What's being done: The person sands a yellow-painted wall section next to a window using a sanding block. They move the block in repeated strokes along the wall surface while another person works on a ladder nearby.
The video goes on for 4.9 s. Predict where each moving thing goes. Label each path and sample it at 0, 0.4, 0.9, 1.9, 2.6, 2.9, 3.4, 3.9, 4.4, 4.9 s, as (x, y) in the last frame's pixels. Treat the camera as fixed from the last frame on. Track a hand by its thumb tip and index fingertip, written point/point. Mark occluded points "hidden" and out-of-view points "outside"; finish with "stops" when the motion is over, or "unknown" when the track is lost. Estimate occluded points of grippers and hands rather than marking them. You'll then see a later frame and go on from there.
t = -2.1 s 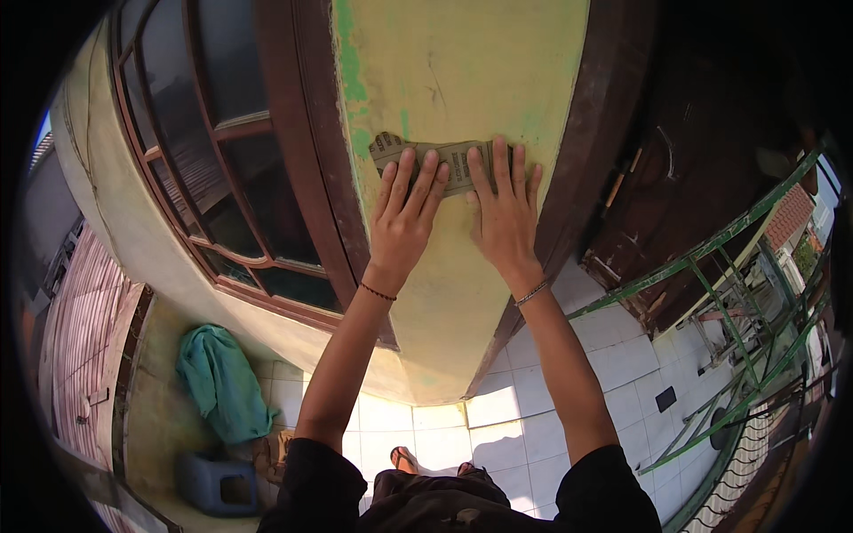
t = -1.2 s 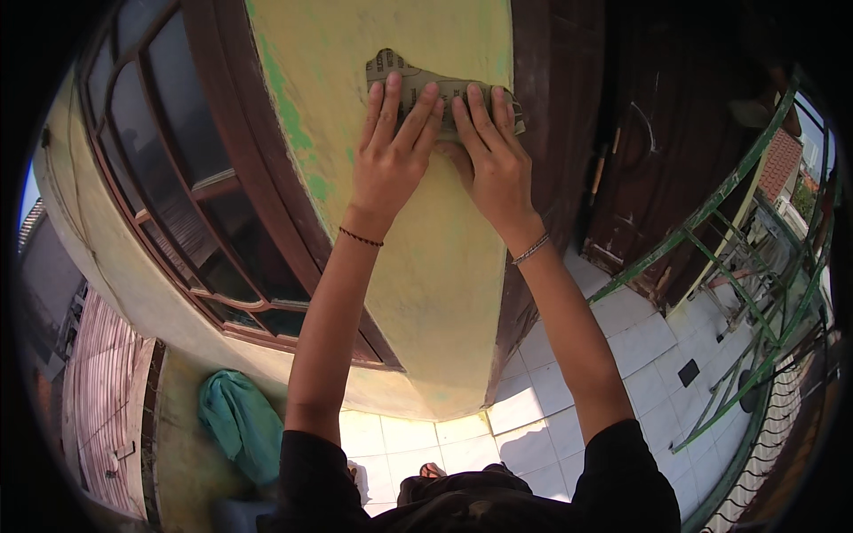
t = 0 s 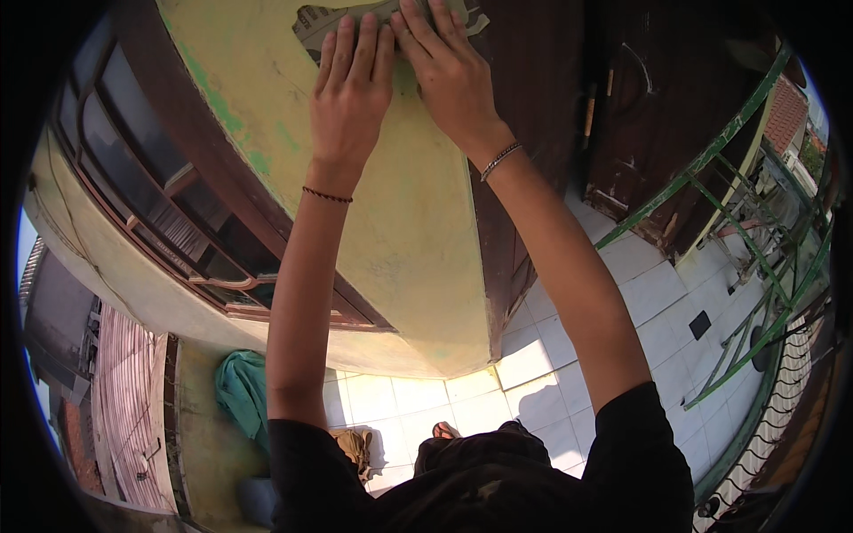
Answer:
gray-green printed sandpaper sheet: (389, 21) (405, 138) (393, 94) (370, 97) (374, 68) (359, 8) outside outside (402, 17) (401, 18)
left hand: (370, 63)/(386, 28) (390, 162)/(400, 133) (372, 128)/(389, 93) (368, 127)/(377, 95) (371, 110)/(378, 89) (355, 57)/(361, 31) (321, 143)/(286, 94) (308, 150)/(276, 109) (313, 145)/(281, 104) (329, 151)/(296, 112)
right hand: (417, 52)/(398, 19) (421, 156)/(410, 133) (418, 118)/(396, 88) (409, 121)/(391, 73) (388, 88)/(351, 48) (393, 36)/outside outside (405, 36)/(362, 3) (436, 46)/(384, 15) (433, 54)/(384, 21)

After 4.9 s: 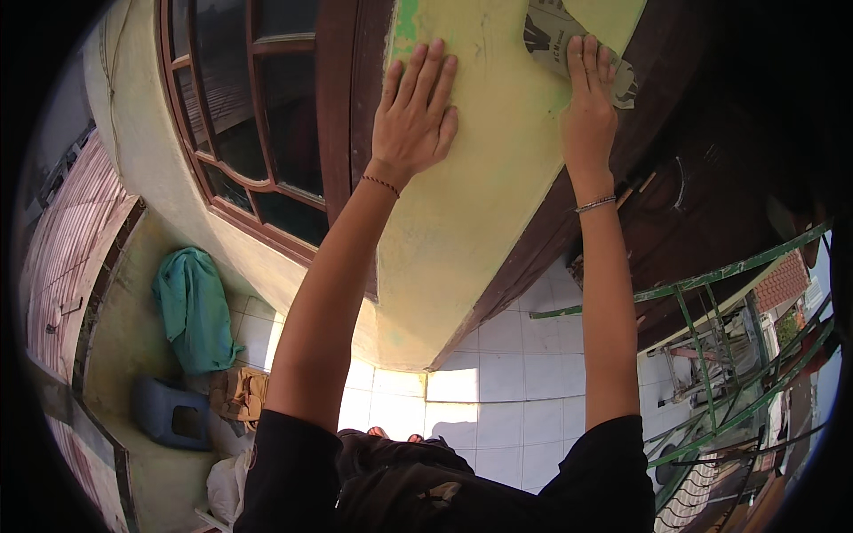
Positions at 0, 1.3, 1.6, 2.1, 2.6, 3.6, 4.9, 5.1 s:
gray-green printed sandpaper sheet: (577, 55) (515, 164) (562, 121) (559, 117) (533, 131) (589, 12) outside outside
right hand: (577, 95)/(567, 48) (531, 161)/(520, 127) (559, 149)/(546, 113) (547, 145)/(541, 110) (542, 141)/(517, 107) (573, 46)/outside outside outside

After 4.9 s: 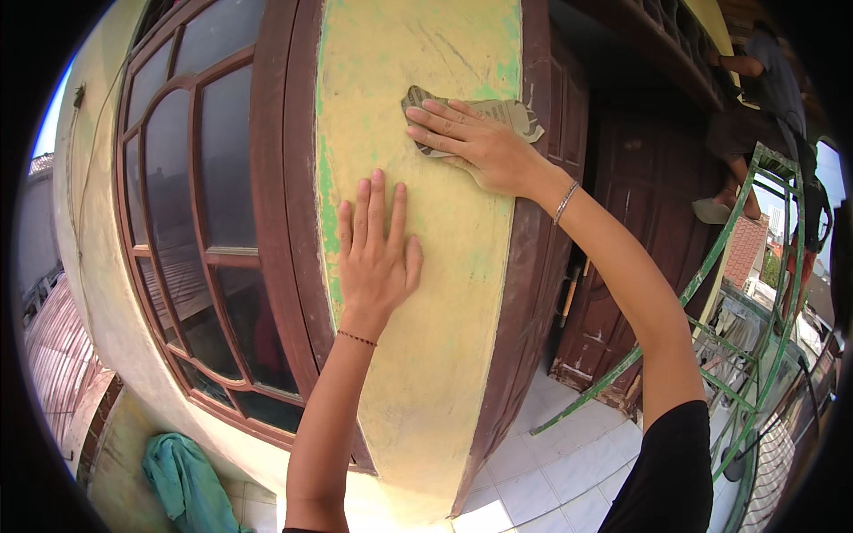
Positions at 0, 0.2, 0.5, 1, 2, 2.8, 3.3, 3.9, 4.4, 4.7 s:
gray-green printed sandpaper sheet: (472, 123) (554, 59) (542, 75) (516, 120) (557, 98) (527, 101) (540, 104) (540, 103) (549, 101) (555, 78)
left hand: (410, 235)/(403, 180) (419, 232)/(412, 177) (416, 231)/(409, 177) (417, 231)/(407, 178) (428, 230)/(420, 178) (421, 231)/(412, 179) stops
right hand: (455, 136)/(424, 110) (504, 75)/(485, 42) (509, 99)/(488, 67) (506, 128)/(478, 98) (540, 114)/(507, 76) (526, 121)/(492, 82) (539, 121)/(502, 85) (528, 126)/(488, 95) (528, 126)/(495, 88) (530, 87)/(511, 46)

